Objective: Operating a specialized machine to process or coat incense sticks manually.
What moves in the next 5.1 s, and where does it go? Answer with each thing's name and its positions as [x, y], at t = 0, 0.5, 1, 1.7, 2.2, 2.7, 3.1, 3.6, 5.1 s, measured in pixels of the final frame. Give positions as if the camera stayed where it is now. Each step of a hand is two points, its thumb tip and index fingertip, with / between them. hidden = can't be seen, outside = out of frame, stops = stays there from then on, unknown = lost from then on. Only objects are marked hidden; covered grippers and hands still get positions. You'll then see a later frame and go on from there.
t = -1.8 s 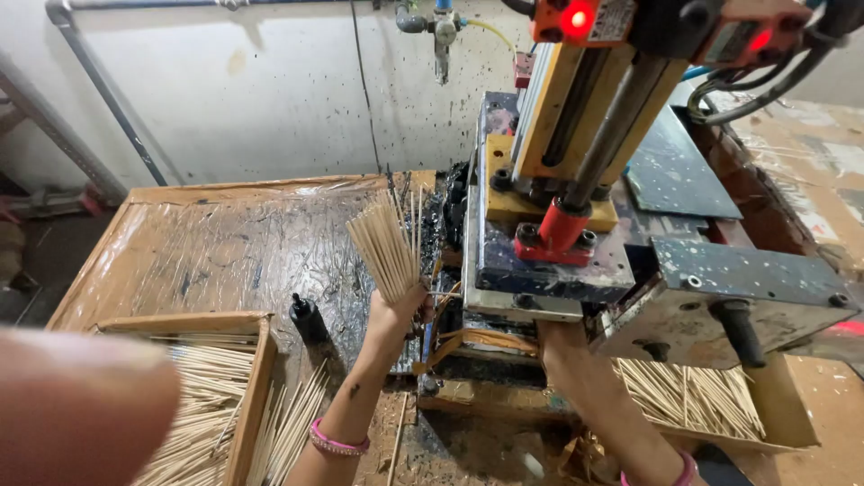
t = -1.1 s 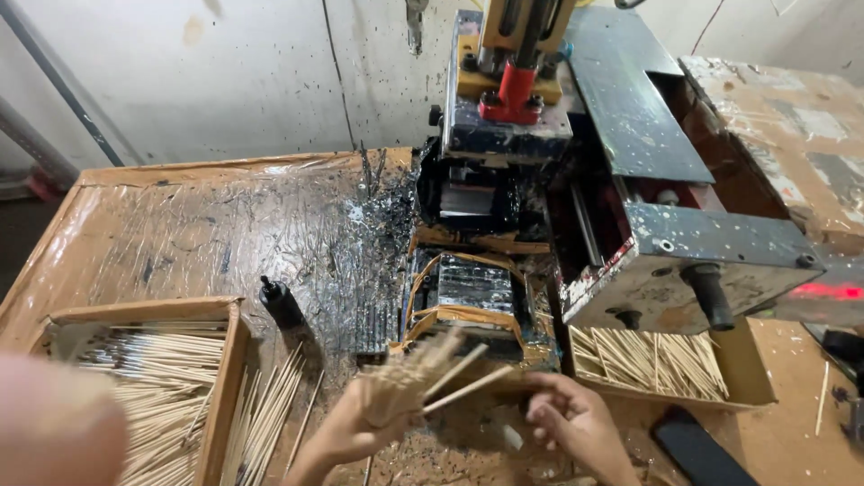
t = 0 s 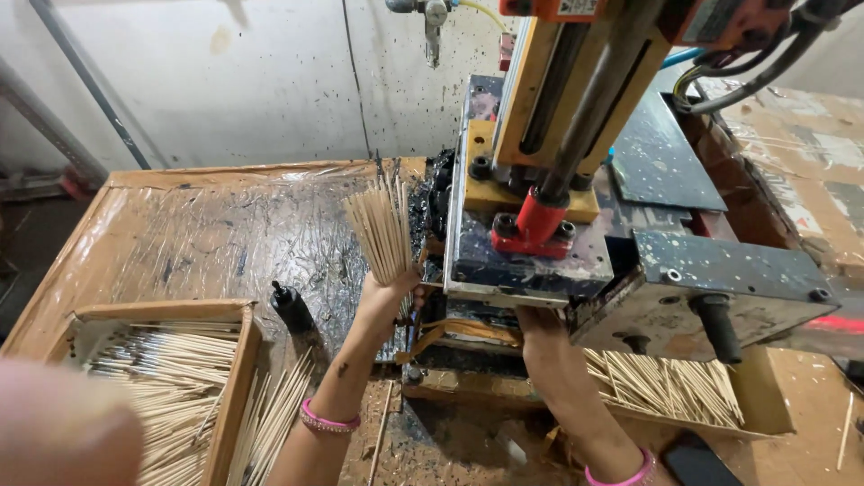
bundle of wooden sticks: [383, 235] [316, 319] [397, 359] [371, 244] [345, 276] [444, 390] [349, 248] [369, 241] [356, 253]
single wooden stick: [435, 285] [521, 334] hidden hidden hidden hidden hidden hidden hidden
single wooden stick: hidden hidden [491, 383] [462, 287] [460, 307] hidden hidden hidden hidden
single wooden stick: hidden hidden hidden hidden hidden [495, 403] [447, 291] [463, 287] hidden
left hand: [420, 276]/[417, 270] [360, 339]/[368, 334] [419, 408]/[427, 391] [409, 279]/[412, 273] [387, 305]/[388, 299] [432, 427]/[432, 425] [389, 272]/[395, 275] [408, 276]/[410, 279] [397, 282]/[403, 278]
right hand: [538, 326]/[521, 298] [562, 363]/[563, 351] [530, 373]/[520, 369] [529, 324]/[510, 287] [529, 341]/[524, 317] [542, 394]/[528, 379] [512, 310]/[489, 292] [527, 318]/[511, 289] [514, 321]/[497, 300]

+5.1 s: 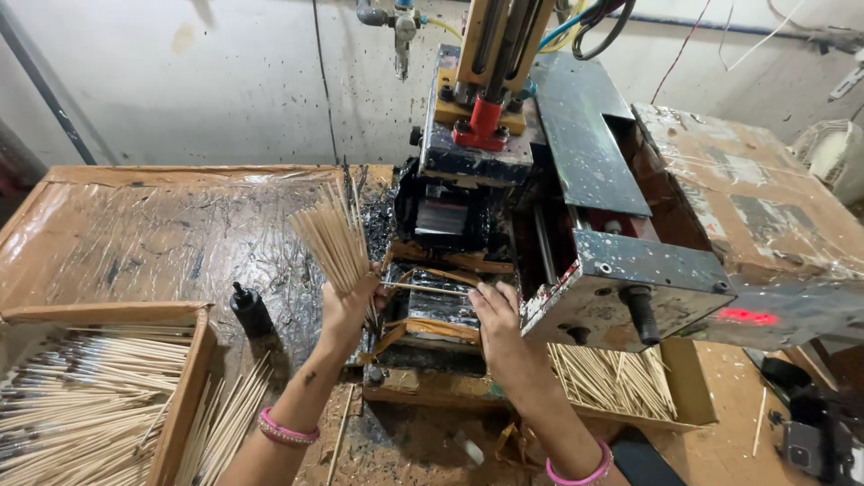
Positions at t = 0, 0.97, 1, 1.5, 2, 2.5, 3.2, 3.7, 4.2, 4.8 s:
bundle of wooden sticks: [335, 243] [295, 380] [288, 387] [371, 377] [335, 239] [338, 235] [416, 381] [335, 228] [357, 231] [276, 338]
single wooden stick: hidden hidden hidden [436, 395] [430, 291] [422, 287] hidden hidden hidden hidden
single wooden stick: hidden hidden hidden hidden hidden hidden [457, 398] [428, 288] [402, 284] hidden
left hand: [375, 273]/[381, 269] [318, 391]/[321, 387] [309, 405]/[313, 399] [377, 416]/[379, 413] [373, 265]/[378, 266] [377, 268]/[378, 269] [403, 410]/[413, 397] [373, 267]/[372, 270] [388, 269]/[392, 267] [325, 361]/[330, 358]
right hand: [486, 314]/[471, 293] [535, 343]/[536, 335] [554, 350]/[554, 343] [477, 384]/[470, 379] [497, 323]/[476, 292] [501, 331]/[482, 292] [495, 392]/[479, 379] [480, 303]/[466, 292] [491, 325]/[483, 306] [585, 388]/[595, 377]

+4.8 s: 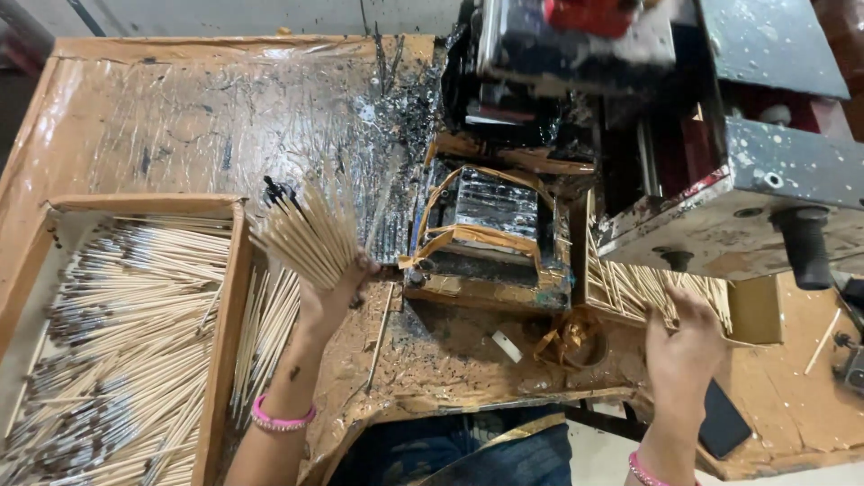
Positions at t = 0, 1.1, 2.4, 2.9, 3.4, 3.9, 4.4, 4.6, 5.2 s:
bundle of wooden sticks: [308, 236] [374, 126] [341, 154] [369, 122] [326, 233] [424, 303] [349, 126] [376, 122] [365, 146]
single wooden stick: hidden hidden [452, 214] [481, 190] [492, 198] hidden hidden hidden hidden
single wooden stick: hidden hidden hidden hidden hidden hidden [460, 189] [477, 188] [478, 185]
left hand: [361, 261]/[366, 259] [415, 177]/[420, 172] [394, 197]/[400, 192] [418, 168]/[423, 164] [351, 239]/[365, 241] [413, 324]/[418, 318] [398, 172]/[405, 172] [420, 168]/[428, 163] [409, 188]/[414, 179]
right hand: [643, 304]/[657, 293] [547, 226]/[534, 195] [514, 235]/[496, 220] [544, 226]/[531, 198] [531, 240]/[532, 216] [525, 319]/[518, 294] [528, 215]/[509, 195] [551, 226]/[532, 194] [551, 219]/[540, 191]

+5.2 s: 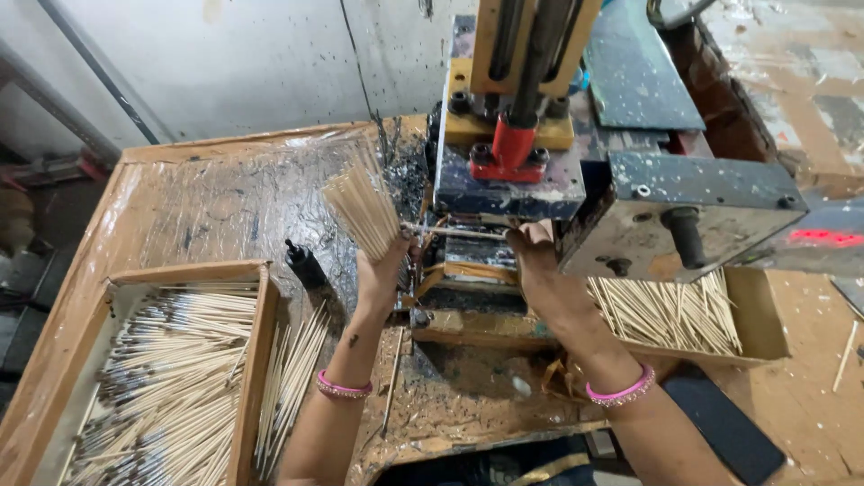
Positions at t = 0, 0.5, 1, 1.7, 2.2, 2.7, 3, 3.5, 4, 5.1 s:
bundle of wooden sticks: [365, 209] [437, 327] [362, 189] [375, 188] [325, 306] [356, 245] [370, 187] [369, 194] [322, 284] [364, 246]
single wooden stick: hidden [498, 339] [451, 232] [437, 226] hidden hidden hidden hidden hidden hidden
single wooden stick: hidden hidden hidden hidden [390, 278] [466, 286] [465, 231] [432, 231] hidden hidden
left hand: [403, 240]/[408, 233] [424, 352]/[430, 344] [407, 225]/[410, 220] [411, 222]/[413, 222] [369, 323]/[375, 325] [395, 276]/[401, 279] [413, 221]/[418, 219] [412, 222]/[415, 225] [368, 298]/[371, 298] [379, 246]/[385, 236]
right hand: [527, 255]/[514, 232] [542, 348]/[531, 320] [522, 247]/[493, 230] [537, 265]/[519, 233] [638, 313]/[648, 305] [523, 295]/[516, 294] [535, 255]/[512, 231] [531, 270]/[526, 247] [617, 310]/[617, 301] [505, 281]/[503, 272]

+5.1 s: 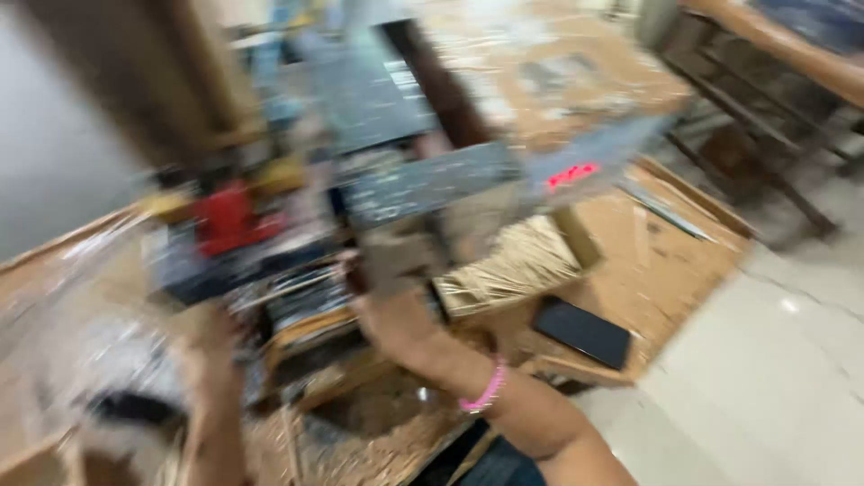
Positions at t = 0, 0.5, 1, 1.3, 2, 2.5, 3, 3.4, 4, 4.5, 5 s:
bundle of wooden sticks: [200, 331] [217, 363] [235, 398] [240, 361] [198, 253] [256, 318] [309, 377] [176, 273] [202, 249] [200, 366] [239, 316]
single wooden stick: hidden hidden [321, 355] [322, 339] [314, 268] hidden hidden hidden hidden hidden hidden
single wooden stick: hidden hidden hidden hidden hidden hidden [362, 362] [306, 267] [290, 262] hidden hidden

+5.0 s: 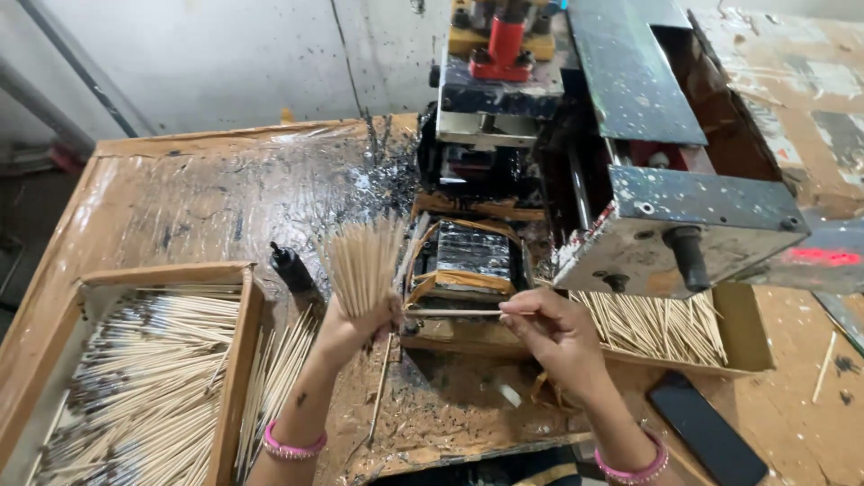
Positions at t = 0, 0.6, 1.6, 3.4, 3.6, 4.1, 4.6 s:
bundle of wooden sticks: [362, 267] [363, 199] [456, 355] hidden [377, 292] [365, 203] [364, 203]
single wooden stick: [455, 313] [458, 244] hidden hidden hidden hidden hidden
single wooden stick: hidden hidden hidden [483, 344] [479, 339] [459, 249] [420, 248]
left hand: [394, 303]/[402, 299] [404, 228]/[409, 224] [432, 359]/[434, 362] unknown
right hand: [511, 314]/[506, 304] [515, 269]/[505, 244] [542, 361]/[535, 350] [524, 368]/[526, 335] [519, 342]/[512, 333] [524, 282]/[510, 253] [532, 284]/[516, 249]

